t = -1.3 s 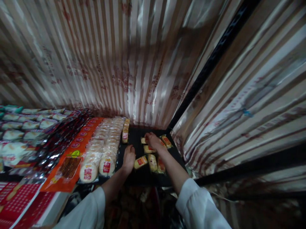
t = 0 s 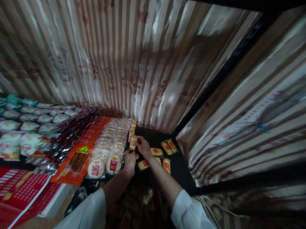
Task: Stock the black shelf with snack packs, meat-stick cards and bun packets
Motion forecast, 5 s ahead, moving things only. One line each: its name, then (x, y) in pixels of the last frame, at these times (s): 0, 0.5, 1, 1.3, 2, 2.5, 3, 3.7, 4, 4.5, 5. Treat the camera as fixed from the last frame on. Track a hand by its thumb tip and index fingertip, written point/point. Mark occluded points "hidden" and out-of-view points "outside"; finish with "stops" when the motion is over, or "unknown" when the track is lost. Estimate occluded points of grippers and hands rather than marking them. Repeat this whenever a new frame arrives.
small yellow snack packet with red label: (156, 152) (156, 152) (156, 152) (153, 151) (136, 156) (136, 149) (130, 145) (129, 144) (129, 146) stops
small yellow snack packet with red label: (143, 165) (143, 165) (143, 165) (143, 165) (143, 165) (143, 165) (143, 165) (143, 165) (143, 165) (144, 165) (137, 158)
left hand: (134, 152)/(132, 148) (137, 150)/(133, 142) (135, 150)/(132, 143) (136, 152)/(136, 147) (134, 153)/(137, 153) (134, 153)/(134, 151) (133, 154)/(132, 148) (132, 149)/(131, 144) (137, 157)/(138, 152) (139, 170)/(141, 165) (136, 166)/(135, 162)
right hand: (135, 142)/(136, 138) (132, 140)/(133, 135) (140, 142)/(139, 137) (152, 151)/(150, 146) (139, 156)/(132, 149) (137, 149)/(139, 143) (133, 147)/(133, 137) (132, 147)/(131, 141) (141, 151)/(140, 145) (152, 168)/(148, 162) (138, 161)/(138, 156)

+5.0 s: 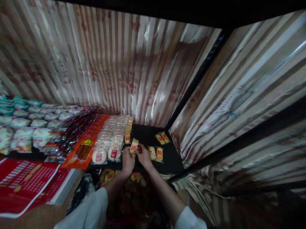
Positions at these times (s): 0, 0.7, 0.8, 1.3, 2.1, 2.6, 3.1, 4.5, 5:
small yellow snack packet with red label: (134, 146) (128, 138) (127, 139) (127, 141) (127, 141) (127, 141) (127, 141) hidden hidden
small yellow snack packet with red label: (152, 153) (152, 153) (152, 153) (152, 153) (138, 160) (136, 155) (132, 150) (126, 145) (126, 145)
small yellow snack packet with red label: (160, 154) (160, 154) (160, 154) (160, 154) (160, 154) (160, 154) (160, 154) (159, 152) (142, 165)
left hand: (133, 153)/(133, 149) (129, 148)/(129, 143) (129, 148)/(129, 143) (129, 148)/(128, 143) (134, 162)/(135, 155) (130, 159)/(131, 157) (128, 160)/(127, 155) (133, 158)/(134, 156) (135, 164)/(134, 160)
right hand: (136, 149)/(136, 145) (129, 143)/(129, 137) (129, 143)/(129, 137) (135, 144)/(134, 139) (140, 164)/(137, 155) (137, 158)/(138, 151) (133, 151)/(132, 148) (157, 152)/(159, 148) (146, 171)/(144, 156)

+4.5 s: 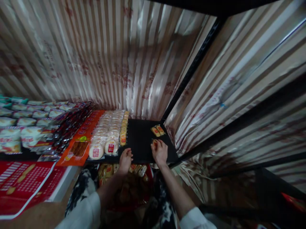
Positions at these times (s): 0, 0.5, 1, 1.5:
small yellow snack packet with red label: (155, 144) (140, 156) (132, 154) (127, 146)
left hand: (130, 151)/(131, 149) (133, 156)/(131, 153) (128, 155)/(128, 154) (124, 157)/(123, 153)
right hand: (154, 144)/(155, 140) (143, 162)/(141, 148) (136, 156)/(138, 150) (129, 147)/(130, 138)

